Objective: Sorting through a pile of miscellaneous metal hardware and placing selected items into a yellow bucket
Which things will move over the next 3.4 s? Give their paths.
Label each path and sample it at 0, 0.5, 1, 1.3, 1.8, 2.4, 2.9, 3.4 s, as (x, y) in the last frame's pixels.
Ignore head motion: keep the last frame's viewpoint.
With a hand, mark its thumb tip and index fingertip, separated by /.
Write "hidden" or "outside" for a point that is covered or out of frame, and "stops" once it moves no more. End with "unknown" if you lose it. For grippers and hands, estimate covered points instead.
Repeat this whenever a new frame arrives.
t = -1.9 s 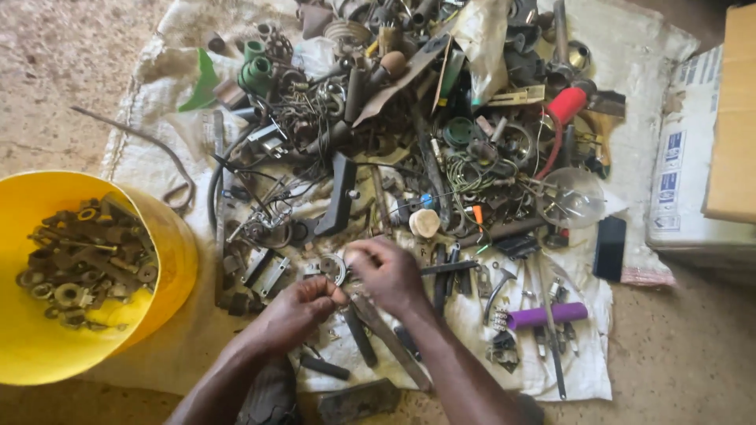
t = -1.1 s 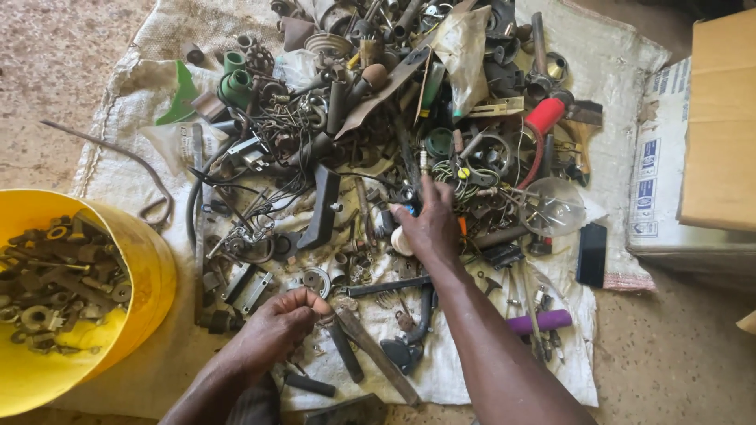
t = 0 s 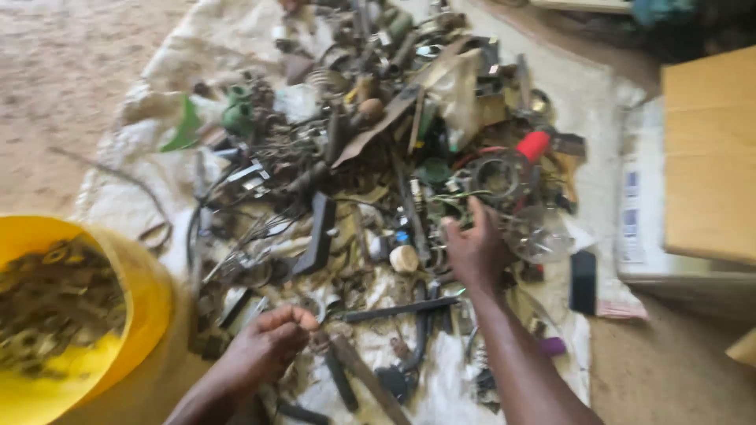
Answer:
dark ring-shaped gasket: (499, 177) (499, 177) (499, 177) (479, 168) (454, 179) stops
long grey metal tube: (406, 203) (406, 203) (406, 203) (406, 203) (406, 203) (406, 203) (406, 203) (340, 200)
handful of small nuts and bolts: hidden hidden hidden hidden hidden (313, 333) (289, 344) (295, 335)
left hand: (303, 328)/(313, 329) (308, 335)/(321, 340) (306, 330)/(318, 339) (312, 336)/(322, 342) (314, 322)/(318, 334) (306, 309)/(333, 312) (297, 307)/(300, 329) (300, 304)/(305, 326)
right hand: (451, 221)/(472, 199) (429, 211)/(435, 214) (496, 233)/(481, 239) (482, 207)/(486, 186) (470, 209)/(469, 207) (338, 323)/(319, 303) (408, 247)/(420, 231) (361, 235)/(358, 227)

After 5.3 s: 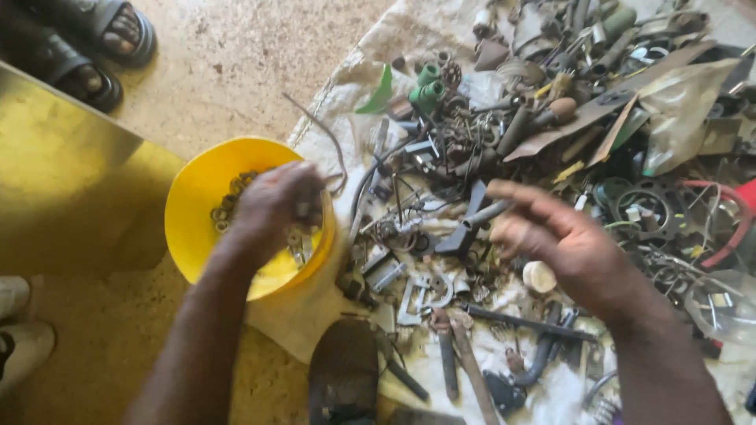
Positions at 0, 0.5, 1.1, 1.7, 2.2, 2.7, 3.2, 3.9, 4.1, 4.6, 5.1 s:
coil of green wire: (612, 253) (612, 253) (612, 253) (612, 253) (596, 248) (521, 197) (451, 179) stops
dark ring-shaped gasket: (644, 213) (644, 213) (644, 213) (644, 213) (644, 213) (585, 216) (520, 219) (465, 216) stops
long grey metal tube: (502, 205) (502, 205) (502, 205) (502, 205) (502, 205) hidden hidden (496, 175) (489, 177) stops
round cream cap: (539, 276) (539, 276) (539, 276) (539, 276) (539, 276) (539, 276) (539, 276) (539, 276) (539, 276) (539, 276) (507, 308)
left hand: (310, 167)/(321, 193) (296, 206)/(294, 202) (642, 419)/(680, 296) (588, 209)/(557, 249) (459, 280)/(474, 294) (455, 281)/(469, 280) (445, 246)/(470, 232) (448, 288)/(459, 295) (448, 299)/(461, 301) (445, 303)/(462, 305) (448, 307)/(468, 307)
right hand: (507, 230)/(487, 191) (515, 289)/(509, 269) (616, 355)/(685, 312) outside/(627, 297) (584, 265)/(601, 267) (517, 215)/(523, 205) (637, 201)/(624, 198) (490, 222)/(509, 219) (437, 255)/(443, 218) (456, 274)/(456, 247) (491, 316)/(496, 284)

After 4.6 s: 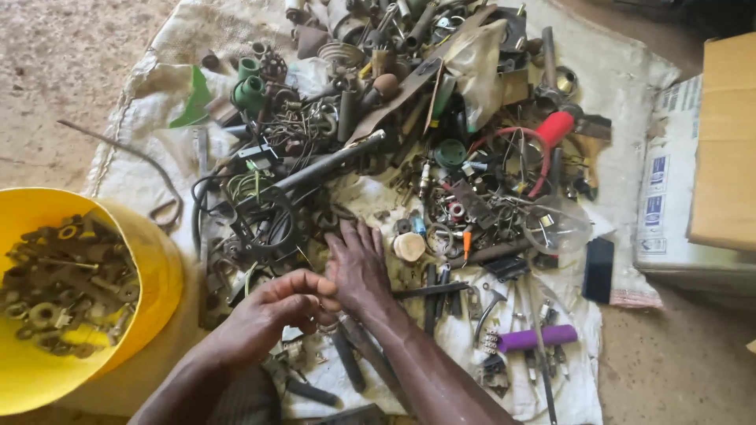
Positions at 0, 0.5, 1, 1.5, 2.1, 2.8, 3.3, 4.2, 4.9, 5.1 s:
round cream cap: (409, 247) (383, 281) (377, 286) stops
left hand: (314, 300)/(333, 296) (319, 303)/(340, 296) (319, 303)/(338, 300) (324, 299)/(341, 297) (323, 301)/(339, 295) (321, 296)/(340, 296) (323, 299)/(340, 295) (314, 289)/(334, 285) (329, 292)/(354, 306) (326, 298)/(343, 301)
right hand: (334, 261)/(328, 234) (373, 292)/(373, 259) (386, 202)/(408, 195) (386, 193)/(406, 197) (393, 211)/(397, 203) (403, 198)/(408, 176) (385, 199)/(403, 190) (377, 196)/(383, 190) (401, 247)/(397, 243) (384, 256)/(381, 248)

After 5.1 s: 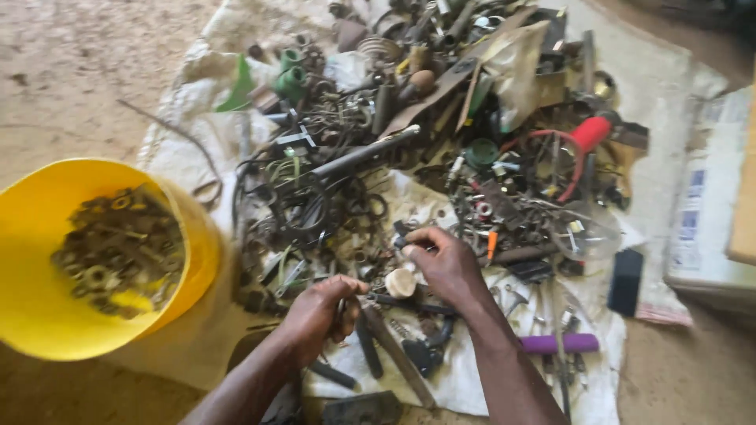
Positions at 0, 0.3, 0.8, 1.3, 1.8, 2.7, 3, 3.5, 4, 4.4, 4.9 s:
handful of bolts and washers: (341, 312) (289, 261) (334, 280) (329, 298) (335, 301) (337, 302) (344, 303) (345, 312) (349, 311) (354, 311) (324, 297)
left hand: (351, 287)/(367, 290) (284, 232)/(303, 238) (325, 248)/(346, 261) (332, 259)/(353, 281) (344, 271)/(359, 283) (346, 274)/(359, 284) (354, 277)/(368, 280) (358, 283)/(369, 289) (355, 282)/(370, 286) (359, 279)/(379, 291) (322, 256)/(336, 280)
right hand: (409, 250)/(406, 243) (341, 264)/(336, 252) (334, 299)/(340, 234) (450, 250)/(436, 224) (482, 210)/(508, 193) (476, 212)/(469, 208) (393, 263)/(416, 248) (411, 270)/(415, 263) (432, 260)/(425, 245) (415, 249)/(412, 234) (392, 277)/(376, 260)

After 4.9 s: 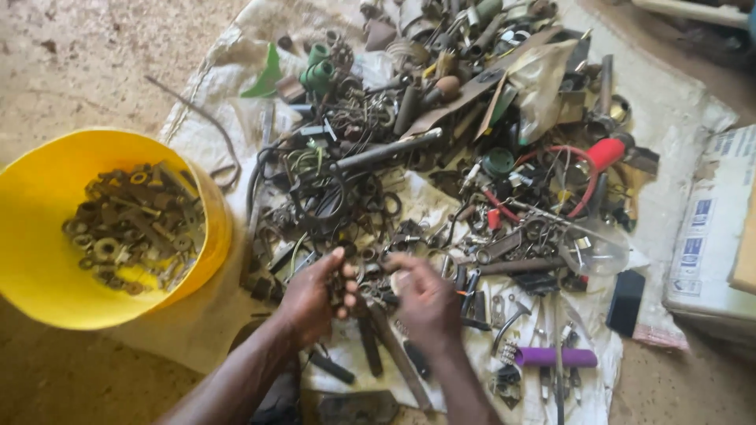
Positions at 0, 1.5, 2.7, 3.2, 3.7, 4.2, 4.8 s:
handful of bolts and washers: (337, 290) (357, 301) (355, 300) (353, 302) (342, 297) hidden hidden
dark metal plate with round collar: hidden (404, 245) (404, 255) (406, 250) (408, 254) (376, 247) (385, 271)
left hand: (337, 249)/(349, 274) (365, 270)/(375, 276) (359, 268)/(369, 280) (362, 266)/(365, 285) (348, 255)/(352, 278) (383, 253)/(365, 279) (385, 271)/(374, 297)
right hand: (406, 277)/(390, 259) (420, 260)/(419, 259) (407, 236)/(401, 226) (440, 196)/(439, 175) (407, 245)/(408, 233) (389, 252)/(395, 249) (399, 258)/(388, 251)

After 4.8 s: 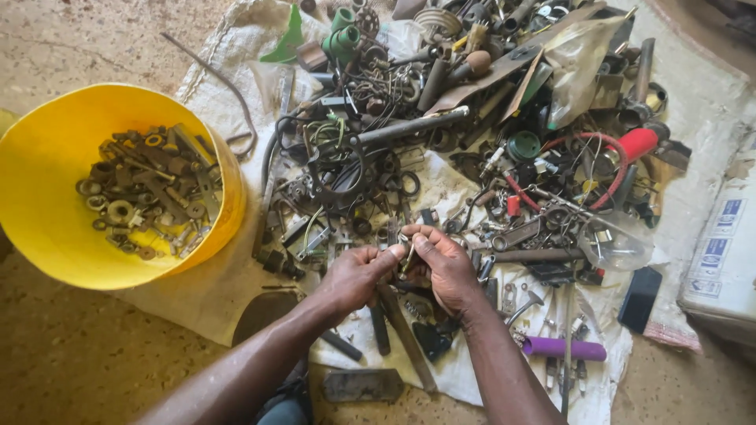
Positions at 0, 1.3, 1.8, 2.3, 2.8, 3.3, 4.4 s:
dark metal plate with round collar: (402, 250) (374, 260) (391, 260) (397, 266) (404, 254) (390, 260) (361, 243)
left hand: (400, 250)/(388, 276) (362, 271)/(368, 265) (393, 278)/(384, 271) (387, 283)/(387, 276) (387, 267)/(381, 254) (387, 255)/(371, 265) (348, 210)/(367, 226)
right hand: (415, 238)/(404, 231) (380, 265)/(372, 247) (405, 237)/(400, 241) (399, 263)/(400, 263) (432, 225)/(433, 235) (406, 250)/(418, 258) (407, 218)/(361, 209)

